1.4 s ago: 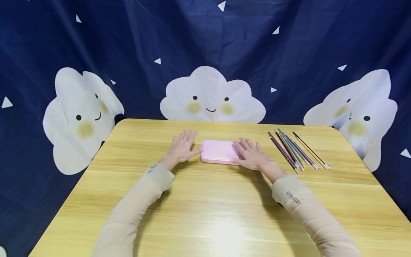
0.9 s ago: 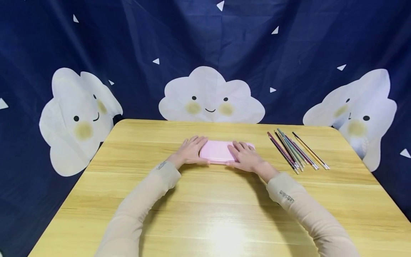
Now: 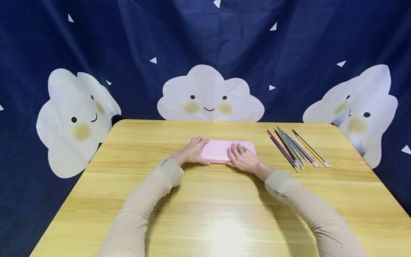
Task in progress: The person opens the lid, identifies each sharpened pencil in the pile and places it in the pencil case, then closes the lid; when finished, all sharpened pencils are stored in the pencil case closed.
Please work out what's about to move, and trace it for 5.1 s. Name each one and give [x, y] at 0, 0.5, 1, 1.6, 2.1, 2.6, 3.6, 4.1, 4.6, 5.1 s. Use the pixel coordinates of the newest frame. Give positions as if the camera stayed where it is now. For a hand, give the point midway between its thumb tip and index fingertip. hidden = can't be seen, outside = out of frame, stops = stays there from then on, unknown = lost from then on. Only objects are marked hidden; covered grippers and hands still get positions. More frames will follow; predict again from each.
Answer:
pink pencil case: [227, 152] [228, 152] [227, 152] [226, 149] [226, 143] stops
left hand: [208, 152] [208, 152] [207, 150] [202, 147] [202, 148] [205, 152] stops
right hand: [227, 156] [228, 152] [246, 151] [252, 135] [250, 129] [248, 135] [249, 151] [248, 151] [266, 143] [284, 148]

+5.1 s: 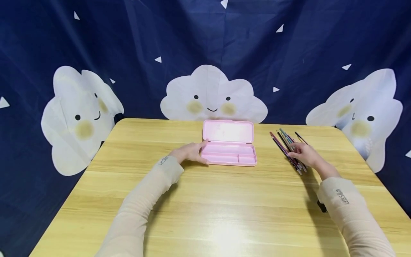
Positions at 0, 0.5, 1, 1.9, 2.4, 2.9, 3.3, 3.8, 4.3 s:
dark purple pencil: [286, 156] [285, 155] [284, 156] [251, 146] [237, 148] [230, 152] [229, 153] hidden hidden
right hand: [287, 150] [282, 153] [282, 154] [253, 147] [238, 149] [232, 152] [231, 153] [232, 151] [250, 147]

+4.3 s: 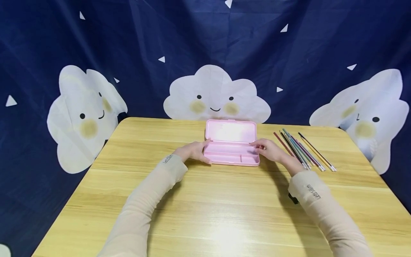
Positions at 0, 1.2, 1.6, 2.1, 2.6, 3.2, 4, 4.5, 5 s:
black pencil: [293, 150] [293, 150] [292, 149] [291, 150] [291, 150] [289, 146] [265, 143] [247, 145] [235, 148]
right hand: [253, 148] [291, 150] [293, 150] [292, 150] [291, 151] [291, 148] [271, 147] [253, 148] [241, 149]

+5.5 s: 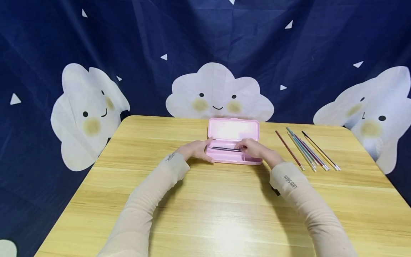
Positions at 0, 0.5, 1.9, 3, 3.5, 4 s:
right hand: [238, 150] [237, 150] [275, 147] [299, 150] [297, 152] [297, 154]

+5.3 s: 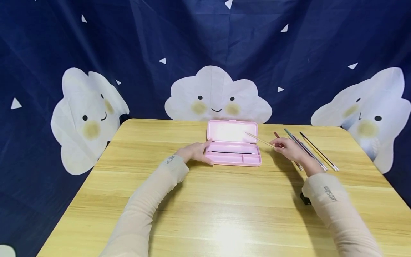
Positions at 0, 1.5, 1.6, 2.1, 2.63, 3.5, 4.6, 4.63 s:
yellow pencil: [263, 141] [232, 151] stops
right hand: [272, 147] [238, 151] [237, 151] [237, 151] [242, 151] [265, 150] [293, 151] [294, 151]

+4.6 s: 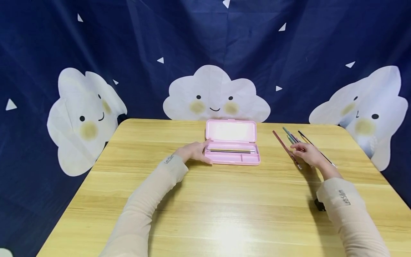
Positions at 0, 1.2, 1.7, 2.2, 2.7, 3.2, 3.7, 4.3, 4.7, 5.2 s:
light green pencil: hidden [298, 149] [299, 151] [298, 151] [293, 144] [278, 141] [261, 140] [247, 144] [238, 146] [232, 148]
right hand: [292, 150] [297, 150] [298, 153] [298, 151] [292, 145] [278, 143] [264, 142] [249, 146] [239, 146] [233, 146]

